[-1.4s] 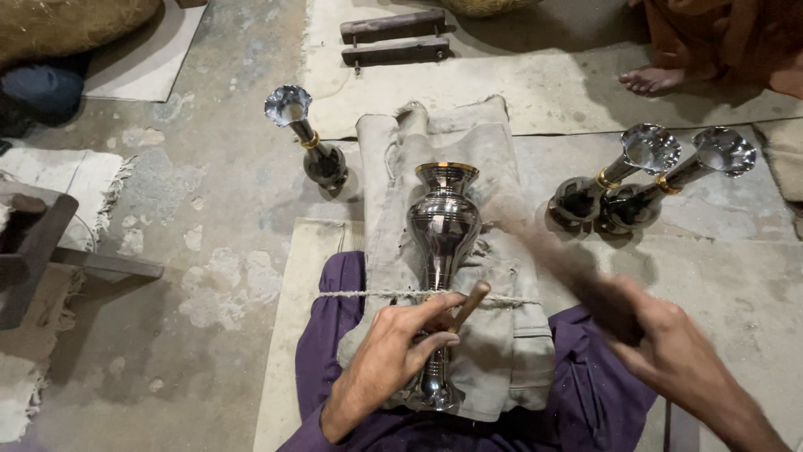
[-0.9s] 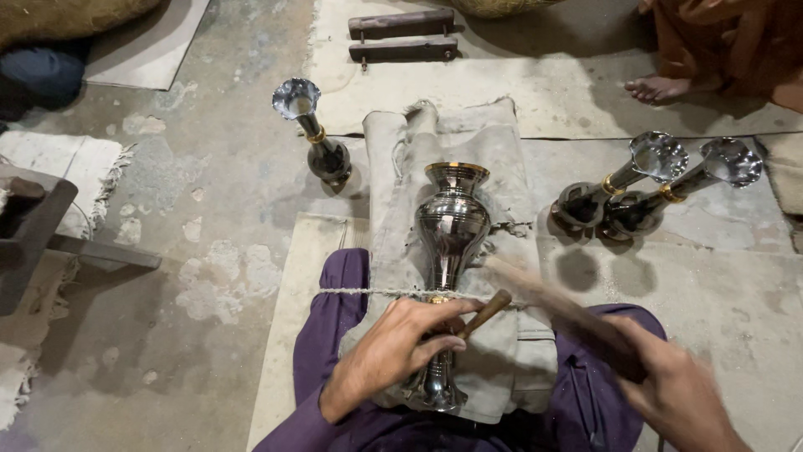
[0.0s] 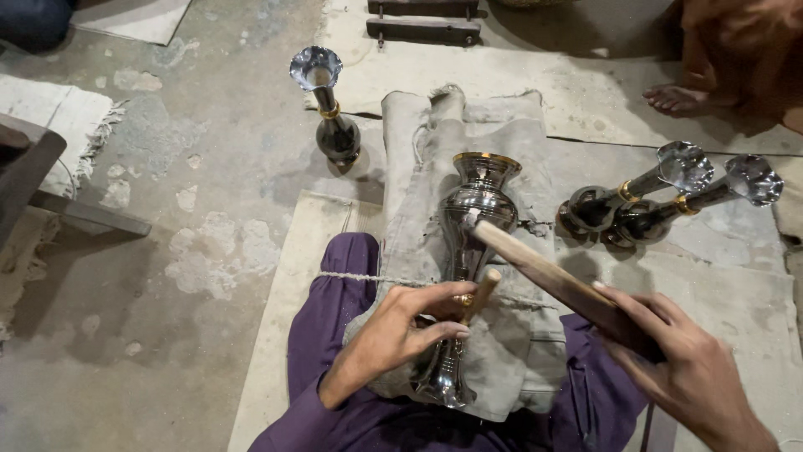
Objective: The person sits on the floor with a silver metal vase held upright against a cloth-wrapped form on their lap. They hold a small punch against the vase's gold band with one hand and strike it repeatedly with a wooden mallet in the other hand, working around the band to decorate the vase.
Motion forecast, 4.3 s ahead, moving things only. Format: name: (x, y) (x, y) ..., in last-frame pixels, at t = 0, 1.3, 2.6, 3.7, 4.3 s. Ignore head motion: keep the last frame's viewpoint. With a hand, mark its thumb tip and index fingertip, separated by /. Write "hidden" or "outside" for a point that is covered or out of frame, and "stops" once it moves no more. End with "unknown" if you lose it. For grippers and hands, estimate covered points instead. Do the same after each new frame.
long wooden mallet: (567, 289) (535, 217) (621, 290) (609, 291) (611, 248)
small punch: (478, 300) (445, 299) (492, 319) (461, 300) (468, 308)
left hand: (466, 332)/(473, 282) (453, 333)/(441, 285) (471, 351)/(486, 307) (456, 336)/(460, 285) (459, 342)/(465, 294)
right hand: (608, 349)/(610, 291) (617, 273)/(585, 205) (631, 342)/(631, 270) (640, 349)/(646, 288) (644, 309)/(628, 236)

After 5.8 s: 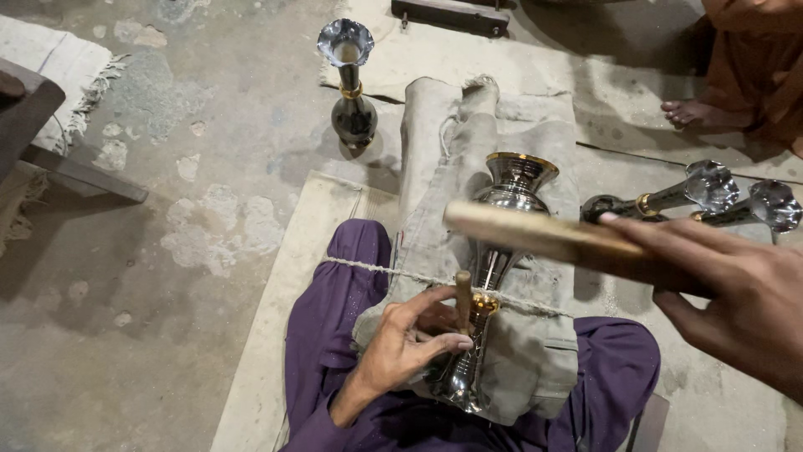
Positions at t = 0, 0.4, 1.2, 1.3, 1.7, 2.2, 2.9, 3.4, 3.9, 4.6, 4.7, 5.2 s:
long wooden mallet: (583, 245) (614, 238) (607, 269) (584, 288) (587, 280) (591, 289) (605, 294) (593, 289) (603, 293) (633, 377) (559, 377) (608, 396)
small punch: (463, 301) (473, 312) (463, 318) (461, 314) (451, 305) (446, 317) (466, 310) (470, 308) (483, 308) (511, 344) (509, 340) (516, 353)
left hand: (462, 340)/(462, 286) (467, 347)/(472, 304) (453, 345)/(461, 293) (458, 343)/(463, 294) (461, 339)/(448, 285) (449, 339)/(440, 289) (463, 342)/(460, 295) (459, 339)/(463, 295) (471, 341)/(481, 292) (478, 365)/(517, 328) (473, 361)/(512, 325) (476, 355)/(520, 337)
right hand: (661, 289)/(618, 230) (677, 310)/(641, 237) (682, 317)/(646, 237) (676, 325)/(622, 259) (663, 326)/(628, 265) (631, 309)/(599, 259) (648, 328)/(615, 273) (630, 339)/(627, 280) (614, 359)/(617, 292) (581, 413)/(613, 370) (563, 425)/(586, 374) (566, 419)/(598, 386)

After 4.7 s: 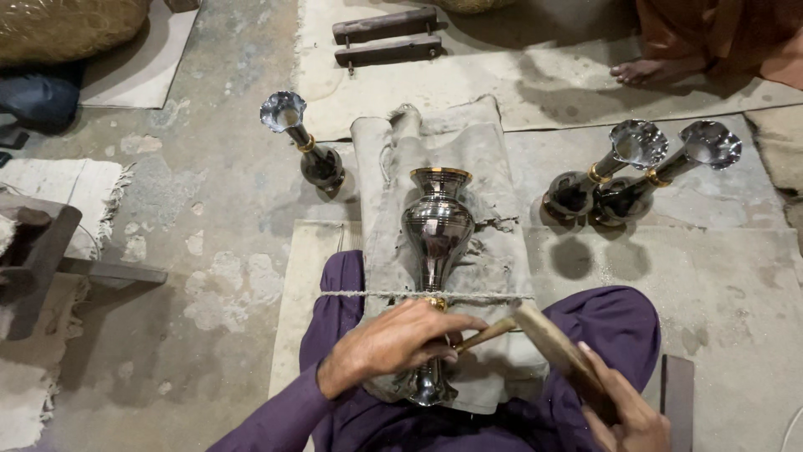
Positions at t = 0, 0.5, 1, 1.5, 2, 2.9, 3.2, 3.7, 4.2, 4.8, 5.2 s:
long wooden mallet: (567, 362) (620, 371) (625, 374) (497, 277) (537, 282) (584, 245) (559, 241) (600, 251) (568, 245) (585, 236) (574, 241)
small punch: (486, 335) (493, 346) (430, 279) (402, 292) (357, 261) (461, 242) (481, 250) (482, 256) (461, 248) stops
thin white rope: (408, 294) (408, 294) (408, 294) (424, 288) (415, 311) stops
left hand: (456, 362)/(485, 321) (458, 355)/(493, 330) (422, 307)/(436, 281) (417, 297)/(419, 281) (364, 266)/(369, 253) (450, 268)/(459, 227) (456, 275)/(479, 238) (454, 279)/(480, 242) (448, 269)/(459, 227) stops
right hand: (584, 409)/(590, 353) (586, 403)/(608, 363) (603, 399)/(623, 365) (503, 324)/(505, 269) (522, 330)/(523, 273) (554, 313)/(567, 284) (571, 297)/(584, 246) (608, 293)/(619, 239) (621, 281)/(612, 225) (629, 271)/(601, 210) (618, 271)/(591, 208)

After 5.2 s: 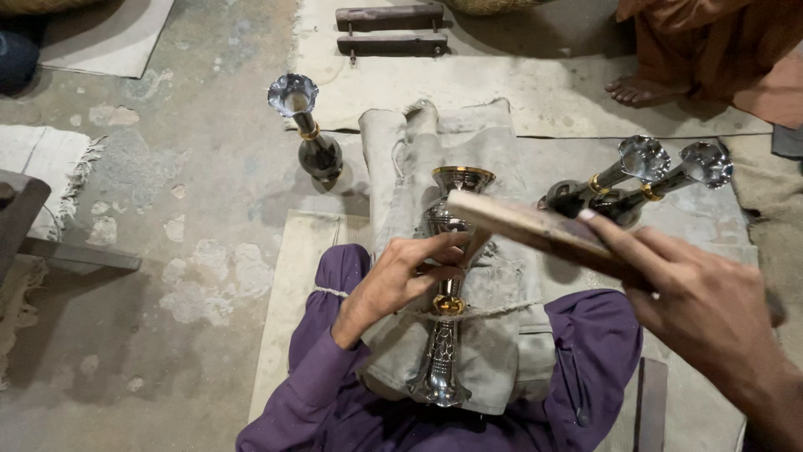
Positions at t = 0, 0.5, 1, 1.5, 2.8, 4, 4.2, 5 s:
long wooden mallet: (583, 246) (593, 258) (582, 226) (582, 226) (611, 331) (507, 378) (420, 397) (567, 357)
small punch: (472, 251) (468, 249) (444, 244) (445, 245) (502, 275) (438, 239) (380, 247) (464, 232)
left hand: (453, 274)/(471, 230) (447, 273)/(463, 235) (454, 267)/(446, 229) (451, 267)/(444, 224) (465, 288)/(504, 259) (433, 267)/(443, 231) (394, 276)/(383, 239) (458, 262)/(466, 218)
right hand: (623, 277)/(604, 215) (630, 285)/(604, 233) (617, 249)/(591, 205) (604, 238)/(586, 193) (574, 332)/(592, 306) (509, 410)/(506, 365) (477, 418)/(466, 376) (514, 368)/(532, 339)

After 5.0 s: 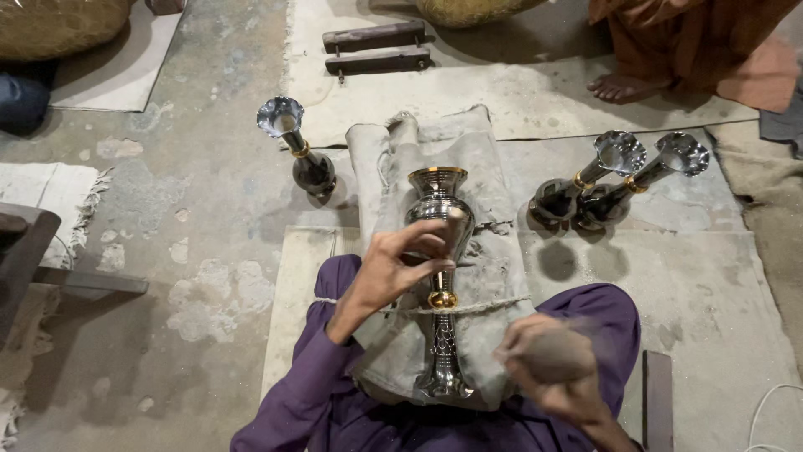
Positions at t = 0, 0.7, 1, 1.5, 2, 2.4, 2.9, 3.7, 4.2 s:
long wooden mallet: (558, 352) (591, 245) (590, 256) (616, 222) (551, 229) (545, 197) (536, 213) (476, 187) (514, 184)
small punch: (452, 236) (490, 255) (489, 259) (477, 251) (459, 245) (453, 241) (420, 246) (425, 245) (443, 237)
left hand: (448, 265)/(453, 222) (457, 276)/(487, 241) (457, 280)/(485, 247) (455, 275)/(473, 235) (442, 269)/(455, 226) (440, 271)/(444, 233) (440, 267)/(418, 233) (443, 265)/(420, 232) (446, 266)/(435, 226)
right hand: (508, 366)/(523, 336) (582, 305)/(602, 277) (593, 308)/(613, 272) (607, 291)/(632, 252) (609, 275)/(597, 220) (608, 256)/(588, 194) (586, 234)/(549, 196) (558, 220)/(524, 173) (585, 229)/(566, 183)

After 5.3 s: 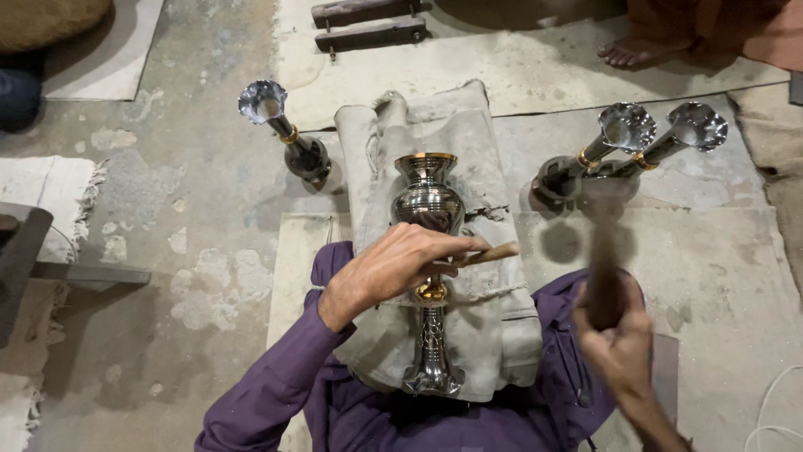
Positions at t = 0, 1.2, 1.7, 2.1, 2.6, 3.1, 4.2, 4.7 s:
long wooden mallet: (605, 261) (577, 328) (564, 218) (590, 230) (582, 222) (529, 206) (459, 175) (507, 188)
small punch: (487, 256) (404, 228) (479, 238) (480, 248) (464, 242) (444, 232) (413, 229) (435, 225)
left hand: (454, 277)/(487, 240) (418, 254)/(403, 216) (447, 261)/(477, 225) (447, 266)/(477, 231) (439, 264)/(461, 225) (432, 257)/(440, 217) (433, 252)/(409, 216) (439, 254)/(429, 213)
right hand: (581, 309)/(588, 280) (510, 356)/(524, 328) (549, 300)/(568, 266) (581, 292)/(608, 250) (592, 287)/(605, 230) (588, 247)/(569, 187) (538, 195)/(500, 153) (568, 216)/(550, 164)

